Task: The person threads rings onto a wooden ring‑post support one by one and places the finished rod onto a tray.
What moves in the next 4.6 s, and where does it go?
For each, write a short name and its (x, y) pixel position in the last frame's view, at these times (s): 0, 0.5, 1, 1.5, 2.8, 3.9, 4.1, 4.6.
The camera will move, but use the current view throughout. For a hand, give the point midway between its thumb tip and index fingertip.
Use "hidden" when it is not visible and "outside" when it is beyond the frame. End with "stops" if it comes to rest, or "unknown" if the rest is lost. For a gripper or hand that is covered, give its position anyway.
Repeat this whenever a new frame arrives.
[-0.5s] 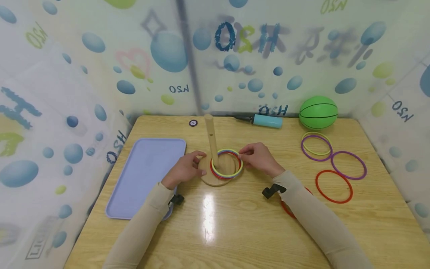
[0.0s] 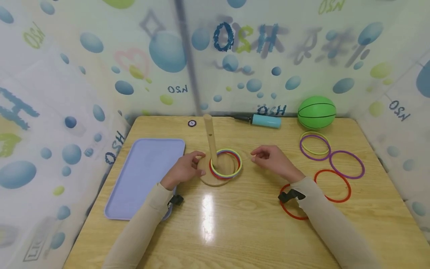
red plastic ring: (297, 201) (297, 201) (298, 201) (290, 200) (265, 175) (222, 127) (218, 124) (219, 138)
right hand: (248, 157) (270, 170) (283, 185) (281, 184) (269, 163) (238, 119) (233, 118) (231, 132)

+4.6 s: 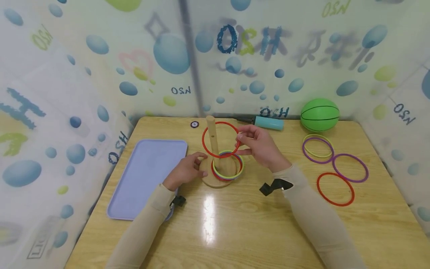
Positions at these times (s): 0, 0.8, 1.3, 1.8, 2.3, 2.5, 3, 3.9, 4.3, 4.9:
red plastic ring: (222, 140) (228, 159) (228, 163) stops
red plastic ring: (335, 189) (335, 189) (335, 189) (335, 189) (335, 189) (335, 189) (335, 189) (337, 191) (317, 187) (302, 177)
right hand: (233, 133) (236, 152) (236, 157) (243, 157) (260, 162) (271, 165) (303, 168) (320, 174) (316, 175) (309, 166)

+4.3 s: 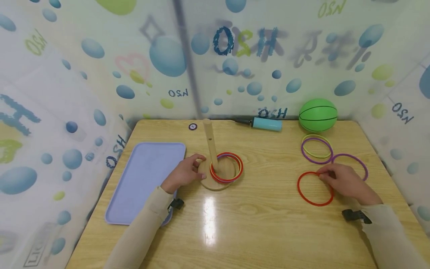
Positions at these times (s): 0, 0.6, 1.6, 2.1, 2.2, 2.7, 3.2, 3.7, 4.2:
red plastic ring: (316, 188) (301, 178) (276, 154) (260, 143) (256, 140) (227, 126) (216, 132) (222, 147) (226, 158)
right hand: (315, 175) (307, 167) (286, 144) (272, 132) (269, 130) (242, 121) (230, 126) (232, 140) (235, 150)

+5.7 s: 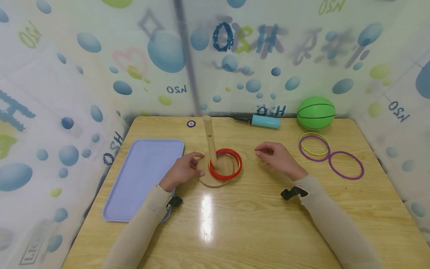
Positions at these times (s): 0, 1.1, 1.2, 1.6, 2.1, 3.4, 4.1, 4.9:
purple plastic ring: (346, 165) (346, 165) (346, 165) (347, 166) (345, 173) (324, 154) (303, 140) (250, 128)
right hand: (252, 152) (334, 157) (341, 157) (357, 161) (358, 168) (334, 147) (313, 133) (262, 118)

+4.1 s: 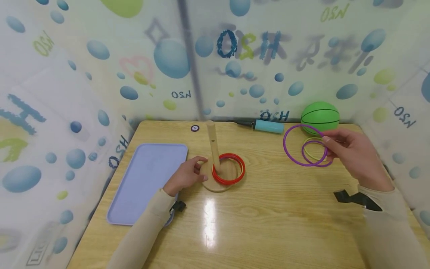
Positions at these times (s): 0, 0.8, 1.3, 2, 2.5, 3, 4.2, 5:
purple plastic ring: (306, 145) (253, 133) (223, 131) (226, 149) (229, 161) (229, 167) stops
right hand: (316, 138) (265, 122) (235, 122) (234, 140) (236, 153) (236, 158) (271, 155) (322, 147)

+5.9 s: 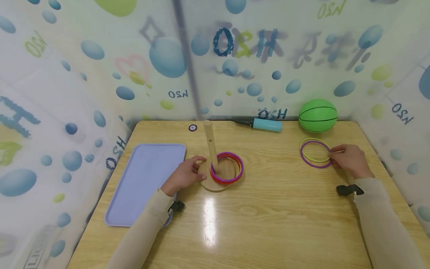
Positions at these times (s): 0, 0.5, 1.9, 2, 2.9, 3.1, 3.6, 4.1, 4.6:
purple plastic ring: (316, 154) (314, 152) (275, 131) (270, 131) (213, 141) (215, 147) (223, 157) (227, 165) (227, 166)
right hand: (326, 152) (324, 149) (286, 123) (281, 121) (224, 131) (224, 137) (230, 148) (234, 155) (235, 158)

